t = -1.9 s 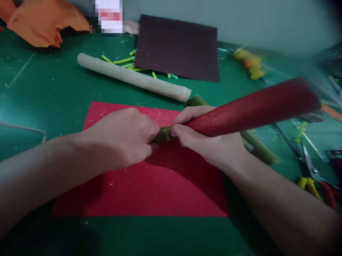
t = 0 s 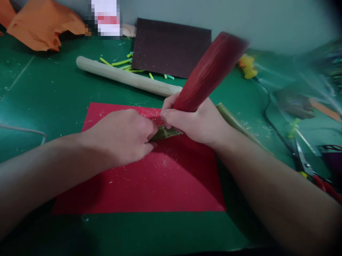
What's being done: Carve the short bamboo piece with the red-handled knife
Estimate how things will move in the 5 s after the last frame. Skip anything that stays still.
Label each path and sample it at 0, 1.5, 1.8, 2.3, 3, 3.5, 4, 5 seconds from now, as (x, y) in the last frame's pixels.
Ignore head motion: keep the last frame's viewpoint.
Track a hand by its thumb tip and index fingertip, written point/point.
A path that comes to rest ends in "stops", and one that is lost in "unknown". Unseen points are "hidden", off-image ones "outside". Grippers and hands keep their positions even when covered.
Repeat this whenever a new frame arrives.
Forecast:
red-handled carving knife: (202, 80) (210, 86) (203, 90) (217, 91) (203, 90) (205, 91) (220, 94) (218, 94)
left hand: (152, 141)/(141, 146) (150, 141)/(141, 147) (149, 142)/(139, 146) (148, 142)/(140, 144) (148, 141)/(141, 147) (149, 141)/(141, 145) (148, 140)/(141, 145) (158, 141)/(147, 137)
right hand: (166, 116)/(173, 124) (165, 117)/(174, 125) (163, 121)/(171, 127) (164, 116)/(172, 125) (161, 122)/(170, 129) (162, 121)/(169, 128) (163, 118)/(169, 126) (165, 125)/(176, 135)

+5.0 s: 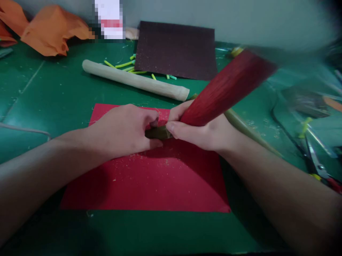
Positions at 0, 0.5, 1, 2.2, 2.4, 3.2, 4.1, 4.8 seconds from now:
red-handled carving knife: (220, 93) (224, 97) (226, 96) (223, 100) (216, 107) (221, 95) (225, 101) (222, 108)
left hand: (161, 141)/(150, 137) (160, 140)/(152, 135) (158, 137)/(149, 135) (160, 138)/(151, 136) (159, 136)/(151, 135) (163, 137)/(153, 133) (158, 133)/(151, 132) (159, 134)/(151, 131)
right hand: (167, 124)/(178, 135) (167, 122)/(178, 131) (167, 121)/(178, 132) (167, 128)/(183, 136) (165, 132)/(181, 138) (166, 121)/(177, 130) (168, 128)/(180, 137) (169, 129)/(180, 138)

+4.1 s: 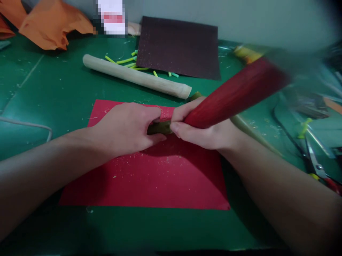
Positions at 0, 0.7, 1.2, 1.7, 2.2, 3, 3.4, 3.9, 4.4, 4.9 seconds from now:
red-handled carving knife: (230, 98) (226, 105) (237, 98) (226, 100) (225, 104) (225, 108) (235, 104) (243, 101) (228, 108) (235, 102)
right hand: (170, 125)/(182, 134) (171, 126)/(182, 135) (171, 120)/(183, 132) (169, 120)/(181, 128) (171, 128)/(180, 135) (170, 130)/(179, 136) (172, 127)/(185, 137) (171, 118)/(184, 130) (171, 130)/(181, 137) (173, 128)/(186, 137)

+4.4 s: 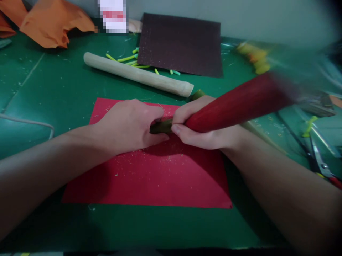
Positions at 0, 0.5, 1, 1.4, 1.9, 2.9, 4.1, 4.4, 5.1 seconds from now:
red-handled carving knife: (231, 106) (238, 99) (250, 97) (232, 100) (239, 96) (232, 88) (244, 89) (234, 85) (245, 84)
right hand: (172, 128)/(182, 135) (174, 126)/(188, 136) (174, 119)/(187, 132) (171, 123)/(186, 132) (174, 125)/(187, 134) (169, 123)/(181, 130) (171, 113)/(181, 121) (173, 121)/(182, 131) (173, 115)/(182, 121)

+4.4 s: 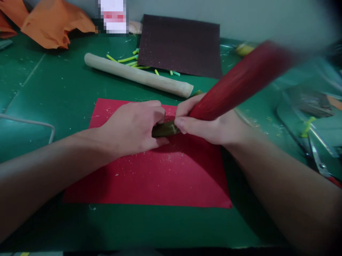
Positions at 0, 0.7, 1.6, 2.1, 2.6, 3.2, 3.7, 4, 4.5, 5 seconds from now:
red-handled carving knife: (234, 85) (244, 84) (243, 87) (228, 95) (239, 87) (223, 98) (231, 93) (223, 96) (232, 90) (224, 98)
right hand: (174, 121)/(183, 131) (174, 115)/(183, 121) (173, 117)/(181, 122) (172, 127)/(183, 133) (173, 120)/(184, 128) (171, 128)/(184, 134) (175, 124)/(185, 131) (173, 126)/(185, 134) (171, 118)/(180, 126) (173, 129)/(184, 135)

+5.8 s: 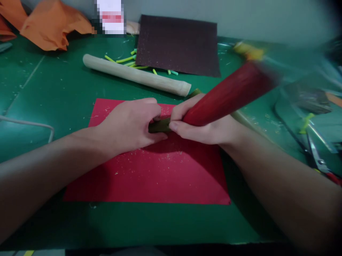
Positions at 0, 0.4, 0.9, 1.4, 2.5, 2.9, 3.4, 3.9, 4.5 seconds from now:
red-handled carving knife: (222, 97) (220, 100) (247, 83) (219, 96) (219, 100) (243, 81) (221, 95) (239, 83) (224, 91)
right hand: (170, 126)/(182, 132) (169, 127)/(180, 132) (173, 105)/(182, 114) (170, 126)/(180, 134) (169, 127)/(178, 134) (174, 110)/(181, 117) (170, 125)/(179, 131) (172, 112)/(182, 119) (168, 123)/(180, 128)

